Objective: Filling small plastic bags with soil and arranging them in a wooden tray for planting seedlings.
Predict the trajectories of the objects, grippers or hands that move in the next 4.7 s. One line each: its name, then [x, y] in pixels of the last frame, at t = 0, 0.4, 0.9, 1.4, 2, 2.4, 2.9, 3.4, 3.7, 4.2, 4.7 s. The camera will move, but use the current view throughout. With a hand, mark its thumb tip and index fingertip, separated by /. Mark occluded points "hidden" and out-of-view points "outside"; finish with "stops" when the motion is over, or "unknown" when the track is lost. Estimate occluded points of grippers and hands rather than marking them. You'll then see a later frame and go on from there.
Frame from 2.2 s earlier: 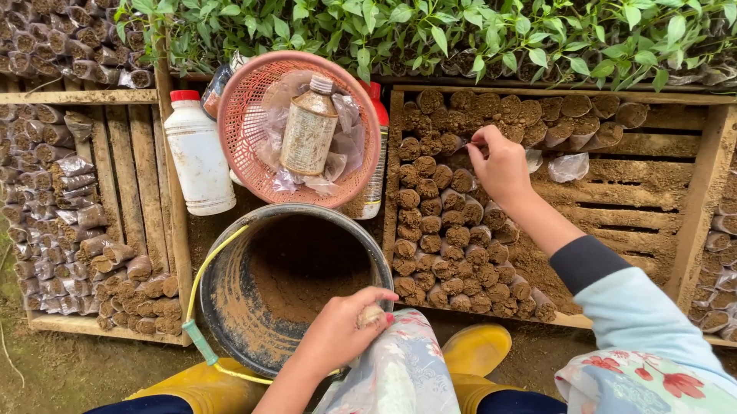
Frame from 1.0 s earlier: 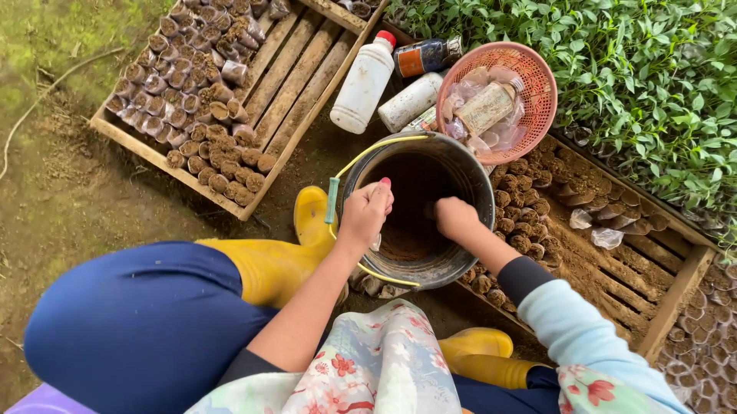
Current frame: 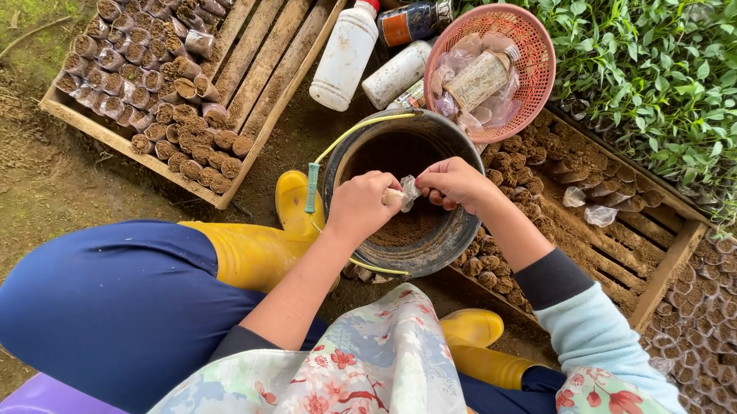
bunch of empty plastic bags: [390, 197] [392, 199] [391, 194] [383, 190] [375, 185] [386, 200] [385, 202] [388, 201] [387, 200] [383, 197] [378, 196]
small plastic seedling bag: [409, 192] [407, 191] [410, 188] [401, 181] [394, 178] [397, 177] [396, 187] stops
left hand: [400, 198]/[395, 194] [400, 203]/[395, 197] [406, 201]/[396, 192] [387, 194]/[388, 188] [384, 186]/[382, 186] [385, 196]/[394, 191] [385, 199]/[393, 185] [389, 197]/[396, 185] [390, 198]/[394, 186] [390, 196]/[394, 180] [390, 197]/[395, 178]
right hand: [417, 185]/[419, 191] [415, 186]/[418, 194] [416, 182]/[420, 191] [408, 169]/[408, 181] [399, 189]/[404, 178] [400, 184]/[402, 175] [401, 234]/[401, 213] [423, 196]/[417, 185] [411, 184]/[408, 168] [402, 199]/[399, 181] [421, 183]/[418, 173]

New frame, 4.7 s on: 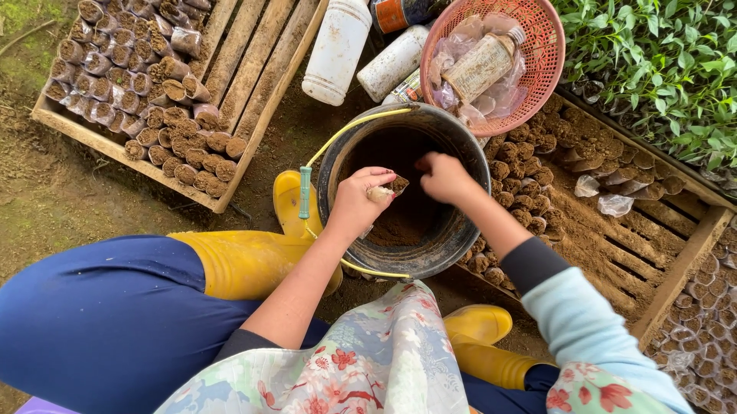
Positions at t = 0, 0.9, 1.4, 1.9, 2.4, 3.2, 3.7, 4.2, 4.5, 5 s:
bunch of empty plastic bags: [378, 194] [387, 195] [387, 195] [384, 190] [388, 192] [390, 192] [393, 195] [387, 190] [376, 184] [372, 184]
left hand: [390, 195]/[394, 174] [399, 196]/[407, 175] [392, 193]/[403, 171] [394, 193]/[400, 171] [396, 194]/[398, 174] [402, 194]/[407, 169] [404, 198]/[413, 171] [407, 200]/[407, 157] [404, 190]/[401, 167] [408, 190]/[402, 162]
right hand: [423, 177]/[420, 166] [410, 188]/[415, 183] [411, 188]/[415, 181] [409, 187]/[406, 172] [414, 193]/[413, 172] [423, 184]/[416, 167] [413, 183]/[412, 161] [416, 188]/[412, 160] [416, 164]/[410, 151] [400, 232]/[399, 219]

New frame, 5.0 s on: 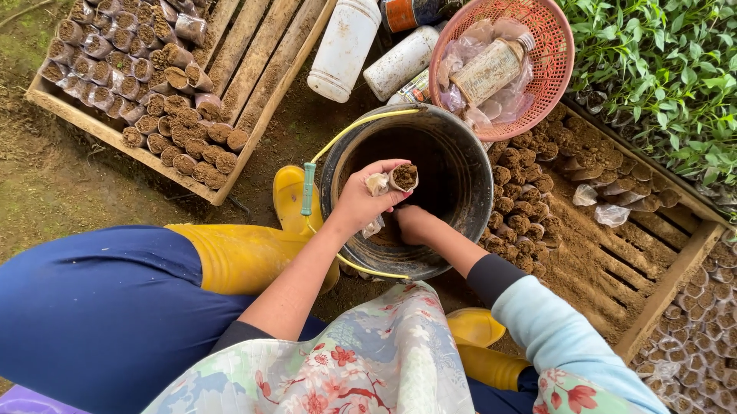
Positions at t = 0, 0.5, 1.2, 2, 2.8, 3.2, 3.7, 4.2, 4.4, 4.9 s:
bunch of empty plastic bags: [377, 185] [379, 185] [381, 187] [379, 186] [377, 183] [376, 183] [378, 183] [380, 184] [376, 183] [389, 196]
small plastic seedling bag: [403, 178] [404, 183] [404, 187] [402, 182] [399, 182] [399, 180] [401, 181] [400, 184] [403, 188] [411, 198]
left hand: [412, 193]/[407, 164] [410, 195]/[407, 168] [409, 196]/[406, 171] [410, 202]/[405, 171] [406, 194]/[401, 164] [405, 193]/[401, 164] [405, 194]/[404, 168] [399, 196]/[402, 170] [398, 195]/[401, 180] [407, 207]/[409, 162]
right hand: [400, 233]/[399, 220] [429, 189]/[421, 171] [420, 190]/[403, 181] [420, 191]/[407, 185] [402, 205]/[411, 201] [399, 235]/[397, 224] [422, 176]/[409, 159] [435, 197]/[392, 158] [414, 208]/[382, 167] [424, 206]/[405, 190]

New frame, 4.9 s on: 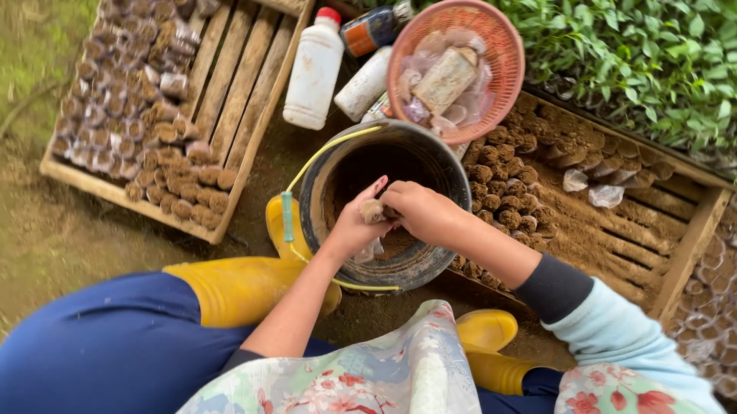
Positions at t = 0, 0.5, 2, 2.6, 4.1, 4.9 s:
bunch of empty plastic bags: [370, 212] [398, 225] [421, 189] [353, 190] [355, 206] [354, 210]
small plastic seedling bag: [390, 210] [578, 148] [543, 157] hidden hidden hidden
left hand: [388, 220]/[384, 176] [407, 232]/[422, 235] [435, 190]/[431, 196] [355, 169]/[358, 204] [369, 205]/[356, 216] [365, 204]/[361, 203]
right hand: [405, 217]/[384, 203] [585, 161]/[569, 137] [552, 176]/[544, 152] [438, 195]/[432, 197] [371, 196]/[383, 198] [370, 199]/[353, 205]

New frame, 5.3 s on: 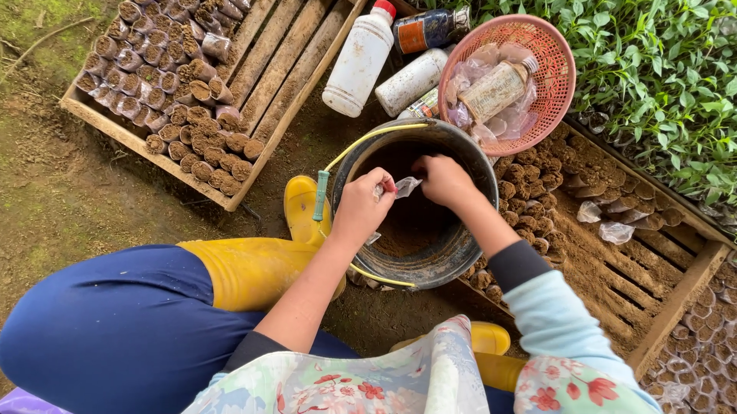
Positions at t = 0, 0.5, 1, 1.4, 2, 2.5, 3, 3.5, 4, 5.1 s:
bunch of empty plastic bags: [378, 193] [382, 199] [385, 200] [386, 201] [388, 202] [390, 206] [392, 206] [391, 205] [389, 203] [399, 205]
small plastic seedling bag: [405, 186] [398, 185] [394, 195] [395, 194] [397, 196] [400, 198] [402, 200] [403, 199] [401, 198] [417, 199]
left hand: [392, 192]/[392, 192] [384, 190]/[397, 185] [382, 198]/[391, 192] [388, 202]/[390, 190] [390, 202]/[394, 185] [394, 204]/[404, 187] [393, 203]/[406, 190] [394, 206]/[402, 189] [394, 204]/[401, 186] [410, 207]/[420, 188]
right hand: [424, 181]/[415, 171] [400, 232]/[395, 219] [402, 210]/[401, 194] [396, 200]/[392, 187] [397, 206]/[393, 189] [390, 231]/[400, 220] [410, 231]/[408, 223] [408, 209]/[403, 189] [414, 202]/[404, 190] [408, 225]/[408, 218]

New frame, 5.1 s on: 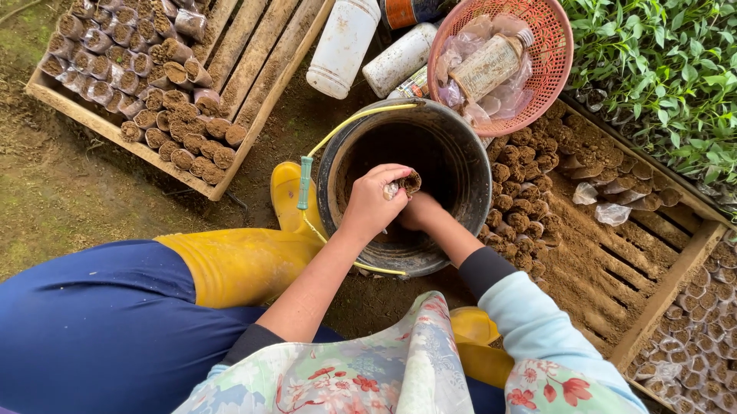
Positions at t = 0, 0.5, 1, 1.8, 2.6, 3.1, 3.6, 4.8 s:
bunch of empty plastic bags: [390, 190] [390, 187] [391, 188] [389, 186] [379, 179] [383, 179] [391, 185] [450, 172]
small plastic seedling bag: [409, 183] [409, 181] [409, 183] [411, 174] [400, 167] [404, 173] [412, 180] [496, 174]
left hand: [402, 191]/[411, 171] [400, 189]/[410, 169] [402, 190]/[408, 170] [404, 186]/[412, 159] [405, 180]/[401, 157] [414, 183]/[408, 157] [414, 194]/[413, 164] [474, 189]/[476, 133]
right hand: [402, 209]/[402, 202] [423, 195]/[418, 183] [426, 189]/[415, 165] [404, 177]/[410, 161] [411, 164]/[416, 164] [410, 220]/[406, 213] [429, 185]/[414, 161] [505, 190]/[488, 144]

